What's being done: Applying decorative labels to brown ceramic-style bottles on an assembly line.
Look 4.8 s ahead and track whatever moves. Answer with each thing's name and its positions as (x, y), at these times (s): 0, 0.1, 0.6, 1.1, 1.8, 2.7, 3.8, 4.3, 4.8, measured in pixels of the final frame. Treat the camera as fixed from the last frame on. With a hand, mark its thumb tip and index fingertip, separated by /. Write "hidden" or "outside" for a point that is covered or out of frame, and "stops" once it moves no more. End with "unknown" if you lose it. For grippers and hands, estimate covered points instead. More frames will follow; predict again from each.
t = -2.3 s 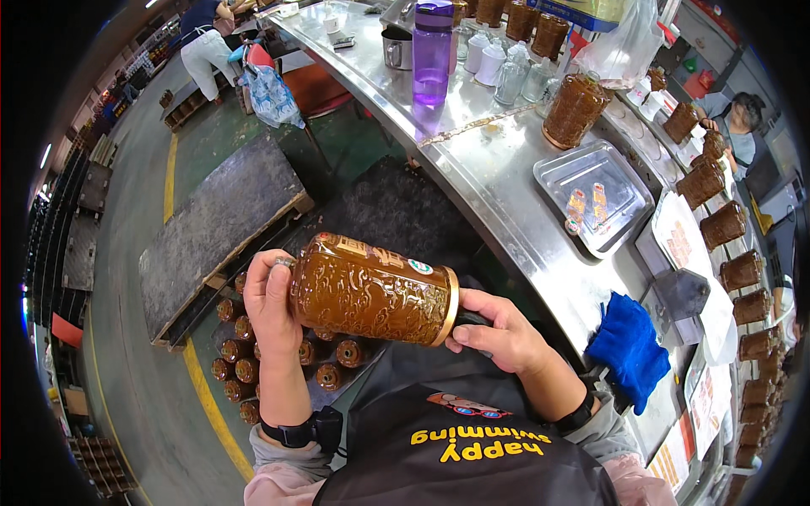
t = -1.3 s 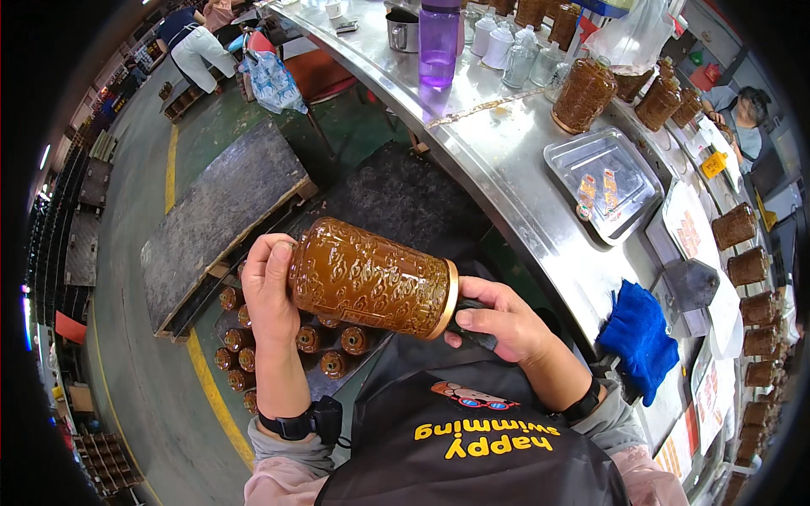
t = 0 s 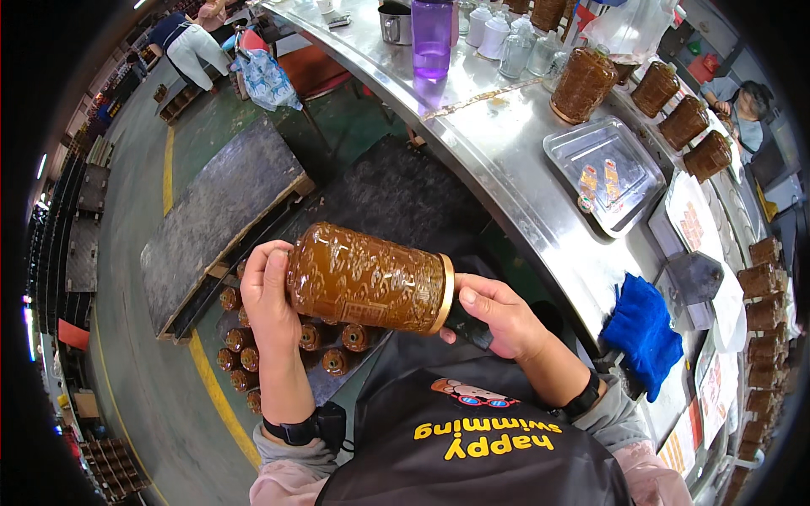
brown embossed bottle: (370, 281) (369, 280) (370, 285) (348, 297) (343, 299) (345, 301) (389, 337) (312, 369) (302, 400)
dark green scraper card: (470, 326) (466, 327) (465, 324) (445, 331) (440, 339) (441, 348) (465, 337) (431, 327) (396, 329)
small white wiping wad: hidden hidden hidden (274, 273) hidden (297, 243) (362, 288) (277, 348) (284, 402)
left hand: (277, 250)/(287, 248) (281, 246)/(291, 251) (292, 246)/(302, 248) (277, 267)/(285, 271) (266, 273)/(279, 275) (264, 266)/(284, 254) (356, 278)/(366, 288) (273, 357)/(278, 350) (298, 397)/(290, 399)
right hand: (463, 292)/(426, 293) (460, 293)/(423, 297) (464, 279)/(426, 291) (433, 290)/(407, 306) (424, 307)/(400, 305) (430, 328)/(401, 319) (461, 349)/(461, 338) (426, 329)/(423, 321) (393, 332)/(391, 321)

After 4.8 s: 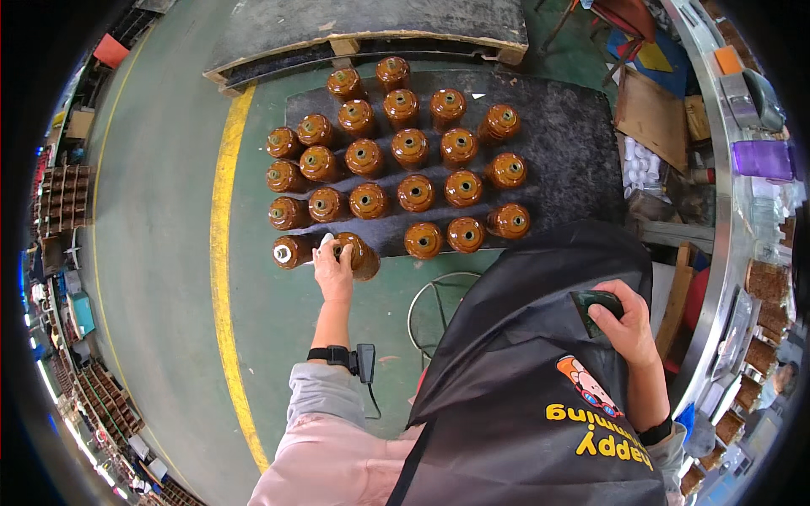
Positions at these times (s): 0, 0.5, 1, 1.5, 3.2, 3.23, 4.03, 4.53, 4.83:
brown embossed bottle: (357, 256) (373, 240) stops
brown embossed bottle: (291, 252) (291, 252) (295, 247) (293, 255) (686, 328) (690, 324) (707, 317) (698, 311) (708, 310)
dark green scraper card: (597, 310) (596, 304) (593, 300) (600, 302) (651, 342) (652, 340) (650, 345) (642, 342) (651, 341)
small white wiping wad: (328, 240) (356, 237) (266, 267) hidden hidden hidden hidden hidden hidden
left hand: (349, 246)/(337, 242) (377, 246)/(366, 238) (291, 256)/(276, 251) (286, 262)/(277, 265) (506, 195)/(515, 163) (511, 193)/(520, 163) (556, 154)/(553, 132) (549, 151)/(544, 146) (576, 161)/(569, 153)
right hand: (592, 310)/(595, 297) (592, 304)/(596, 292) (587, 297)/(592, 288) (599, 293)/(594, 277) (643, 341)/(643, 295) (643, 341)/(642, 295) (655, 332)/(636, 291) (645, 328)/(626, 288) (667, 315)/(640, 280)

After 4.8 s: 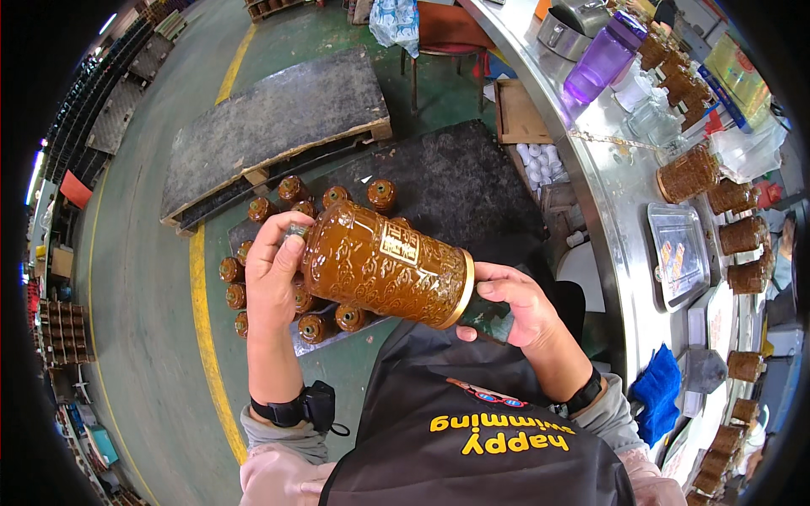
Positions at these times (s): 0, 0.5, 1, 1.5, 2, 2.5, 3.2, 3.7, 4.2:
brown embossed bottle: (385, 264) (356, 263) (239, 326) (251, 348) stops
brown embossed bottle: (243, 324) (243, 324) (243, 324) (243, 324) (246, 321) (235, 321) (286, 269) (323, 248) (337, 249)
dark green scraper card: (487, 316) (464, 313) (430, 315) (480, 300) (489, 300) (483, 293) (400, 284) (446, 287) (450, 292)
left hand: (294, 229)/(306, 222) (298, 238)/(305, 238) (276, 341)/(264, 340) (261, 356)/(255, 362) (248, 326)/(238, 326) (235, 332)/(227, 332) (245, 289)/(248, 278) (260, 270)/(261, 244) (264, 250)/(269, 241)
right hand: (486, 286)/(444, 271) (457, 289)/(424, 281) (414, 304)/(398, 294) (469, 279)/(458, 273) (480, 280)/(472, 275) (475, 273)/(467, 268) (391, 292)/(367, 262) (436, 287)/(405, 250) (437, 290)/(407, 268)

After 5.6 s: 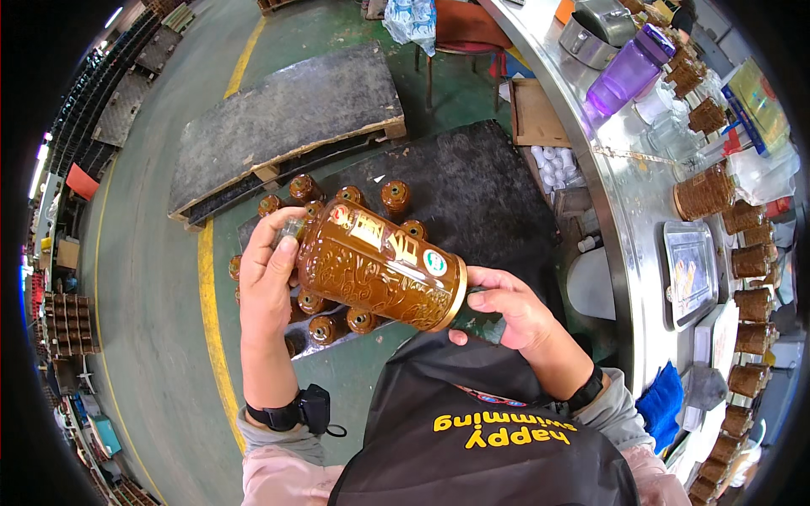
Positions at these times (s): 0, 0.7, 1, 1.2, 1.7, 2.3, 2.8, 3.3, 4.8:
brown embossed bottle: (380, 266) (383, 262) (389, 258) (382, 258) (251, 302) (246, 324) (253, 322) stops
brown embossed bottle: (247, 294) (247, 294) (247, 294) (247, 294) (247, 294) (247, 294) (247, 294) (244, 294) (358, 276)
dark green scraper card: (480, 319) (479, 320) (482, 314) (474, 311) (446, 300) (507, 294) (513, 299) (518, 305) (465, 299)
left hand: (284, 228)/(297, 221) (306, 210)/(311, 214) (322, 197)/(324, 210) (320, 204)/(327, 205) (246, 312)/(237, 307) (240, 326)/(234, 330) (249, 313)/(239, 314) (241, 296)/(234, 298) (280, 272)/(286, 254)
right hand: (473, 298)/(436, 277) (476, 293)/(439, 277) (484, 281)/(441, 275) (477, 279)/(437, 273) (434, 283)/(418, 270) (500, 272)/(491, 265) (506, 276)/(499, 270) (514, 281)/(505, 274) (452, 308)/(426, 280)

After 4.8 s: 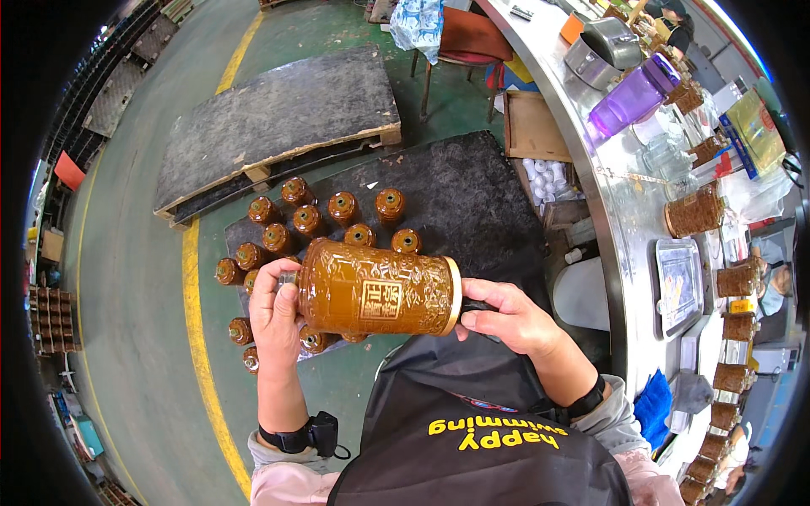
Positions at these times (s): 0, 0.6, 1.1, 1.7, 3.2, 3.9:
brown embossed bottle: (377, 290) (396, 293) (425, 282) (424, 322) (329, 326) (280, 306)
dark green scraper card: (477, 312) (493, 333) (508, 338) (509, 354) (450, 357) (376, 323)
left hand: (287, 282)/(292, 263) (300, 267)/(307, 250) (339, 226)/(348, 219) (306, 256)/(315, 255) (233, 241)/(249, 249) (232, 270)/(241, 282)
right hand: (464, 321)/(437, 293) (488, 317)/(450, 298) (509, 315)/(472, 298) (507, 332)/(467, 313) (455, 320)/(409, 316) (361, 296)/(341, 300)

